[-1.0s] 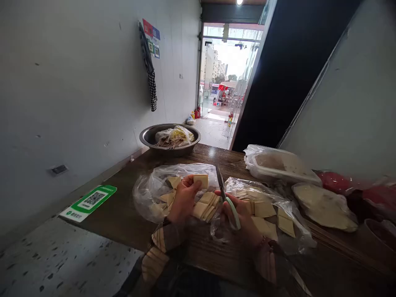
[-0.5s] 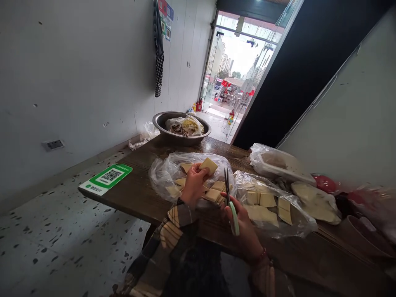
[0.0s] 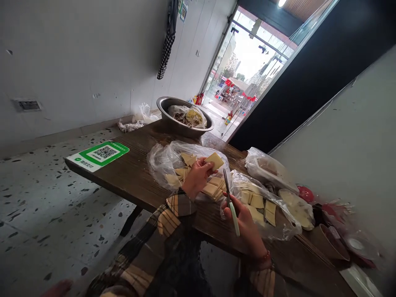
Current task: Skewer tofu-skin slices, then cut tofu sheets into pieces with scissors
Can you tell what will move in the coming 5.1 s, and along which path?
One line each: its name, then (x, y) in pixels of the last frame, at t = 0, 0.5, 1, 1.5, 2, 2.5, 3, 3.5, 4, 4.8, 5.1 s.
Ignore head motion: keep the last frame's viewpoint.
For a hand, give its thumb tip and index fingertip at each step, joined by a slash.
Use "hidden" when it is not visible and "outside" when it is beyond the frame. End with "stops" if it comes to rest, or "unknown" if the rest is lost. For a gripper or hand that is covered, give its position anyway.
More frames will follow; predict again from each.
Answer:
green-handled scissors: (230, 203) (235, 196) (235, 194) (236, 193) (236, 194) (235, 196) (232, 190) (233, 192) (234, 190) (236, 187) (238, 191)
square tofu sheet: (215, 162) (218, 163) (222, 166) (223, 167) (223, 169) (222, 171) (222, 171) (220, 172) (219, 171) (208, 161) hidden
left hand: (216, 162)/(212, 161) (219, 165)/(216, 165) (224, 170)/(222, 169) (226, 171)/(223, 171) (226, 171)/(223, 173) (222, 168)/(219, 172) (221, 169)/(219, 174) (219, 168)/(218, 172) (218, 169)/(218, 172) (216, 167)/(211, 155) (217, 170)/(218, 165)
right hand: (224, 207)/(222, 195) (229, 203)/(227, 190) (232, 199)/(224, 190) (233, 197)/(224, 190) (234, 200)/(226, 193) (231, 202)/(226, 195) (227, 197)/(223, 190) (229, 198)/(225, 191) unknown

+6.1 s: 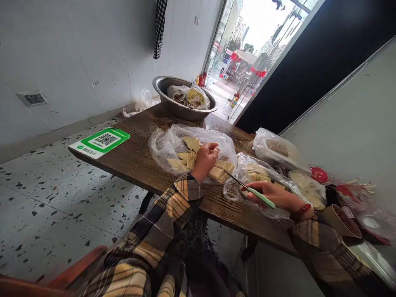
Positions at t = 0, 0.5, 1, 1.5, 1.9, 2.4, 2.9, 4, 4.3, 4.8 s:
green-handled scissors: (248, 189) (245, 185) (246, 185) (245, 182) (248, 183) (248, 183) (248, 182) (246, 178) stops
rectangular tofu sheet: (221, 167) (221, 167) (221, 165) (228, 151) (230, 156) (229, 157) (227, 159) (224, 153) stops
left hand: (219, 150)/(219, 147) (219, 149)/(220, 147) (219, 148)/(219, 146) (229, 153)/(228, 153) (233, 156)/(230, 156) (233, 158)/(231, 158) (233, 159)/(231, 159) (227, 152)/(226, 154) stops
right hand: (247, 198)/(244, 198) (244, 190)/(247, 197) (246, 188)/(238, 189) (242, 186)/(235, 180) (247, 189)/(237, 181) (246, 188)/(236, 182) (245, 187)/(236, 180) (243, 182)/(236, 176) stops

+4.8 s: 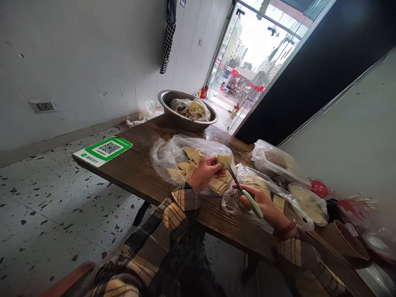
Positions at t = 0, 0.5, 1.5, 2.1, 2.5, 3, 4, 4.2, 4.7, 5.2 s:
green-handled scissors: (242, 191) (243, 190) (244, 190) (242, 187) (242, 188) (239, 186) (239, 178) (241, 180) (241, 184) (240, 187)
rectangular tofu sheet: (224, 163) (224, 164) (226, 164) (227, 165) (227, 166) (227, 168) (217, 161) (212, 156) hidden hidden
left hand: (228, 165)/(226, 164) (227, 167)/(225, 164) (227, 164)/(225, 169) (226, 167)/(224, 172) (228, 167)/(225, 171) (227, 164)/(224, 170) (218, 157)/(217, 160) (217, 156)/(215, 153) (220, 164)/(221, 157) (221, 168)/(221, 168)
right hand: (240, 197)/(232, 189) (241, 196)/(232, 188) (239, 195)/(234, 189) (239, 194)/(232, 187) (238, 194)/(233, 187) (236, 192)/(231, 184) (234, 182)/(232, 177) (236, 183)/(233, 178) (238, 189)/(238, 185) (238, 190)/(238, 184)

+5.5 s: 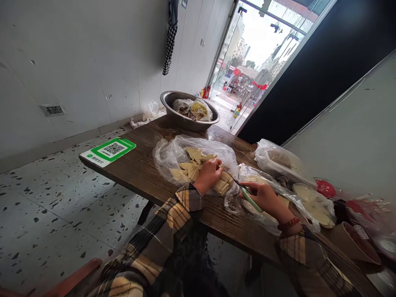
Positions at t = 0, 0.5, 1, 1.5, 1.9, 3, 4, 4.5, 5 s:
square tofu sheet: (225, 172) (225, 170) (225, 167) (221, 157) (224, 157) (225, 161) (227, 163) stops
left hand: (222, 169)/(223, 166) (220, 173)/(223, 170) (222, 168)/(224, 169) (221, 157)/(218, 158) (225, 158)/(220, 158) (227, 162)/(222, 161) (225, 160)/(222, 163) stops

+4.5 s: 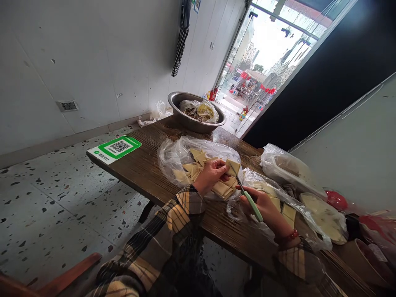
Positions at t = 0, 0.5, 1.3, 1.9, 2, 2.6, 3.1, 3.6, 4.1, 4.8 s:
green-handled scissors: (244, 191) (244, 191) (241, 188) (249, 189) (247, 193) (255, 212) (254, 211) (249, 204) (249, 204) (251, 197)
square tofu sheet: (233, 168) (233, 169) (229, 171) (219, 160) (220, 160) hidden hidden hidden hidden hidden
rectangular tofu sheet: hidden hidden hidden hidden hidden (226, 183) (226, 183) (226, 183) (226, 183) (233, 165)
left hand: (233, 166)/(228, 168) (232, 165)/(227, 168) (231, 165)/(227, 169) (224, 165)/(223, 153) (223, 165)/(223, 153) (222, 163)/(222, 156) (222, 163)/(223, 157) (222, 163)/(222, 157) (222, 163)/(222, 157) (234, 167)/(232, 170)
right hand: (238, 197)/(234, 189) (238, 197)/(234, 189) (236, 193)/(233, 186) (244, 194)/(240, 187) (243, 200)/(240, 191) (252, 222)/(246, 211) (250, 220)/(246, 213) (245, 213)/(246, 213) (248, 210)/(243, 210) (248, 203)/(239, 194)

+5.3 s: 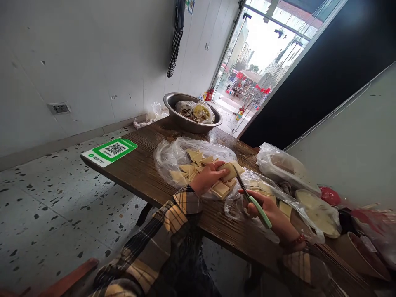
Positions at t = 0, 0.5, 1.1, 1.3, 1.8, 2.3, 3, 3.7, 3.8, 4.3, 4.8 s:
green-handled scissors: (249, 196) (250, 198) (249, 197) (248, 193) (247, 192) (248, 191) (243, 193) stops
rectangular tofu sheet: (230, 171) (230, 171) (228, 173) (228, 174) (228, 174) (224, 164) (224, 162) (226, 165) stops
left hand: (233, 171)/(232, 170) (232, 172)/(231, 171) (233, 172)/(231, 173) (233, 174)/(231, 174) (233, 173)/(229, 174) (226, 165)/(225, 164) (227, 164)/(224, 163) (230, 166)/(226, 167) stops
right hand: (247, 203)/(239, 193) (250, 204)/(239, 195) (246, 203)/(239, 194) (245, 200)/(237, 191) (243, 197)/(237, 189) (244, 198)/(239, 189) (239, 200)/(233, 190) (240, 197)/(232, 190) (241, 197)/(233, 190) (239, 199)/(233, 191) (239, 199)/(234, 190)

